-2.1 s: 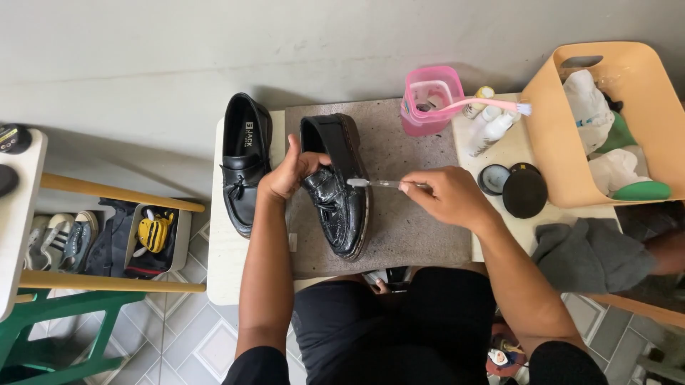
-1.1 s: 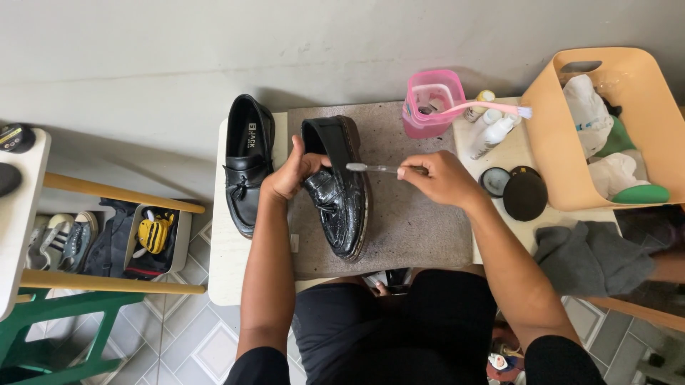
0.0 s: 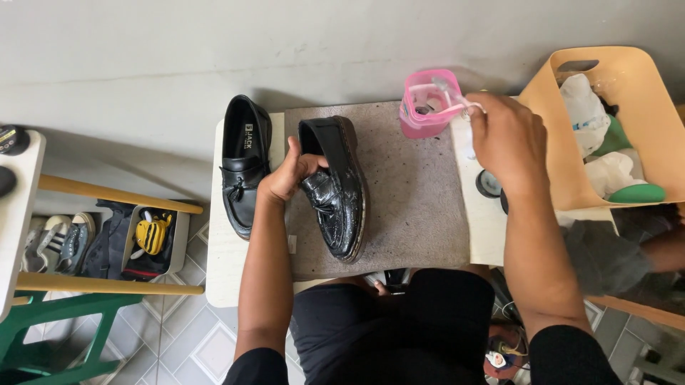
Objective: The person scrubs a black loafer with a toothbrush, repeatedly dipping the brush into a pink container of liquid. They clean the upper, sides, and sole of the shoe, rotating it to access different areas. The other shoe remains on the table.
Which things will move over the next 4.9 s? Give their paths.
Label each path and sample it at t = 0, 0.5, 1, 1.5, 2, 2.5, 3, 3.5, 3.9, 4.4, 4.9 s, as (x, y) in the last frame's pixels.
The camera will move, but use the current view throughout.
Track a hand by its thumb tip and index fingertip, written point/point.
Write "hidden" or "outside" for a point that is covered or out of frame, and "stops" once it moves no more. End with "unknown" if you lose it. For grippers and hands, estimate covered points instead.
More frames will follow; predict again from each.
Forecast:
black tassel loafer: (333, 188) (339, 187) (346, 199) (346, 211) stops
clear gray toothbrush: (455, 96) (445, 93) (391, 200) (374, 232) (370, 250) (372, 250) (377, 245) (378, 237) (386, 211) (387, 198) (452, 120)
left hand: (289, 134)/(340, 169) (291, 133)/(338, 164) (285, 142)/(359, 180) (306, 151)/(358, 203) (318, 151)/(366, 201) (319, 149)/(365, 198) (314, 149)/(359, 203) (313, 148)/(357, 201) (313, 148)/(356, 200) (313, 149)/(356, 199) (315, 148)/(362, 196)
right hand: (474, 110)/(468, 104) (458, 100)/(456, 106) (420, 197)/(402, 191) (397, 231)/(384, 227) (396, 248)/(384, 247) (395, 247)/(384, 244) (402, 249)/(391, 243) (400, 240)/(390, 236) (405, 221)/(394, 212) (406, 208)/(395, 200) (466, 143)/(462, 122)

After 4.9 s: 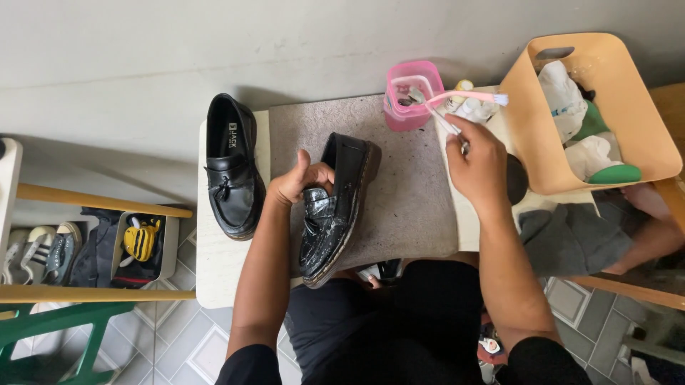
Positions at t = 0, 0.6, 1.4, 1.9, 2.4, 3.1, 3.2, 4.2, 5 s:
small white spray bottle: (478, 115) (477, 124) (374, 203) (372, 196) (377, 180) (473, 144) (475, 136) stops
right hand: (451, 136)/(446, 116) (459, 126)/(492, 104) (374, 208)/(352, 180) (376, 200)/(352, 172) (381, 184)/(353, 154) (463, 151)/(497, 115) (465, 143)/(494, 109) (435, 119)/(432, 105) (449, 129)/(444, 121)

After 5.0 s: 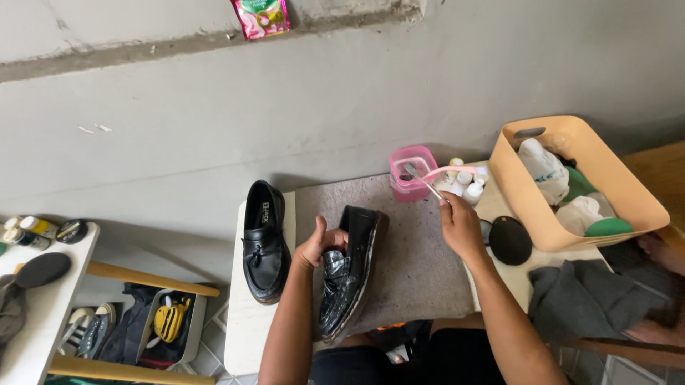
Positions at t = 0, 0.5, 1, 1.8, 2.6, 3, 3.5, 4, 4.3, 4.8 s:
black tassel loafer: (350, 273) (352, 273) (351, 276) (352, 279) (356, 279) (357, 278) (353, 277) (362, 279) (361, 281) (356, 279)
clear gray toothbrush: (427, 184) (400, 237) (379, 285) (373, 311) (379, 303) (387, 313) (392, 302) (372, 343) (380, 335) (396, 300)
left hand: (318, 214)/(360, 253) (319, 214)/(361, 257) (318, 221)/(361, 262) (320, 224)/(364, 261) (316, 226)/(373, 266) (315, 227)/(370, 266) (313, 225)/(369, 261) (326, 232)/(378, 270) (324, 232)/(374, 269) (314, 231)/(368, 264)
right hand: (444, 200)/(439, 194) (424, 237)/(415, 235) (404, 291)/(394, 284) (399, 319)/(393, 316) (402, 315)/(397, 313) (414, 328)/(409, 322) (412, 314)/(408, 307) (395, 348)/(390, 347) (405, 348)/(401, 344) (417, 310)/(412, 303)

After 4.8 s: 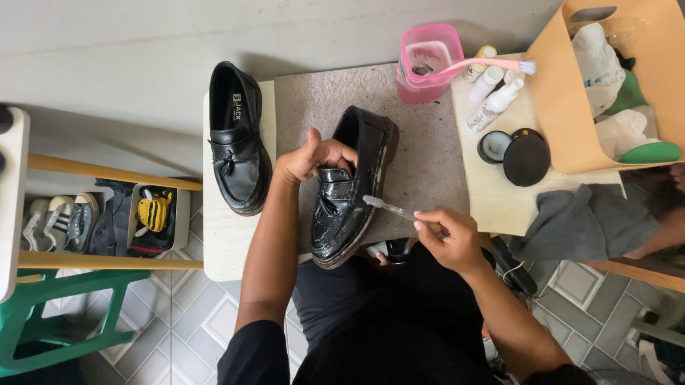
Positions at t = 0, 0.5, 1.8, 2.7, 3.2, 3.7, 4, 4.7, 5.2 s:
clear gray toothbrush: (397, 211) (392, 195) (383, 169) (382, 172) (377, 177) (381, 150) (381, 173) (395, 178) (365, 240)
right hand: (419, 222)/(414, 215) (414, 208)/(409, 201) (407, 180)/(400, 174) (406, 183)/(401, 179) (404, 181)/(397, 179) (405, 159)/(399, 154) (405, 174)/(401, 170) (416, 184)/(412, 178) (391, 245)/(386, 239)

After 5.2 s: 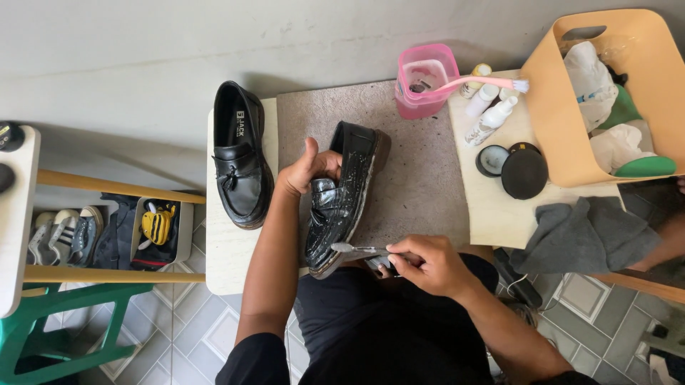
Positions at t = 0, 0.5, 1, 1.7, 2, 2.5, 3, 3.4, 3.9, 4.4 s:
clear gray toothbrush: (366, 249) (356, 261) (358, 268) (382, 236) (376, 234) (366, 236) (382, 192) (387, 185) (392, 176) (388, 166)
left hand: (307, 134)/(358, 181) (311, 137)/(362, 179) (325, 145)/(372, 186) (320, 142)/(364, 177) (315, 140)/(361, 179) (314, 141)/(362, 180) (318, 142)/(364, 182) (314, 141)/(358, 178) (311, 138)/(360, 179) (312, 141)/(356, 173)
right hand: (392, 254)/(386, 248) (381, 270)/(376, 265) (382, 283)/(380, 277) (404, 253)/(403, 246) (400, 245)/(395, 237) (393, 235)/(388, 237) (410, 201)/(403, 197) (410, 192)/(404, 185) (411, 184)/(409, 178) (407, 173)/(404, 167)

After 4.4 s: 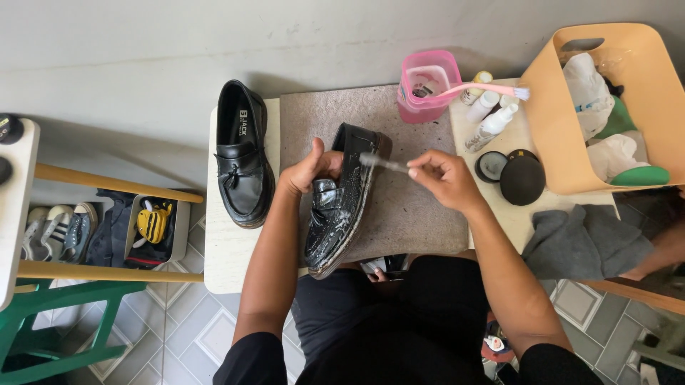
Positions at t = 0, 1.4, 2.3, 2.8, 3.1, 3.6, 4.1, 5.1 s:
clear gray toothbrush: (392, 165) (380, 177) (383, 165) (383, 177) (386, 162) (399, 148) (379, 153) (437, 86)
left hand: (318, 138)/(360, 171) (305, 132)/(372, 147) (306, 124)/(374, 145) (303, 125)/(373, 146) (302, 127)/(369, 145) (301, 121)/(370, 141) (303, 126)/(368, 146) (304, 122)/(375, 145)
right hand: (411, 172)/(407, 167) (401, 171)/(398, 169) (401, 167)/(398, 164) (399, 177)/(397, 176) (402, 167)/(399, 161) (415, 159)/(413, 152) (394, 154)/(393, 153) (453, 93)/(453, 101)

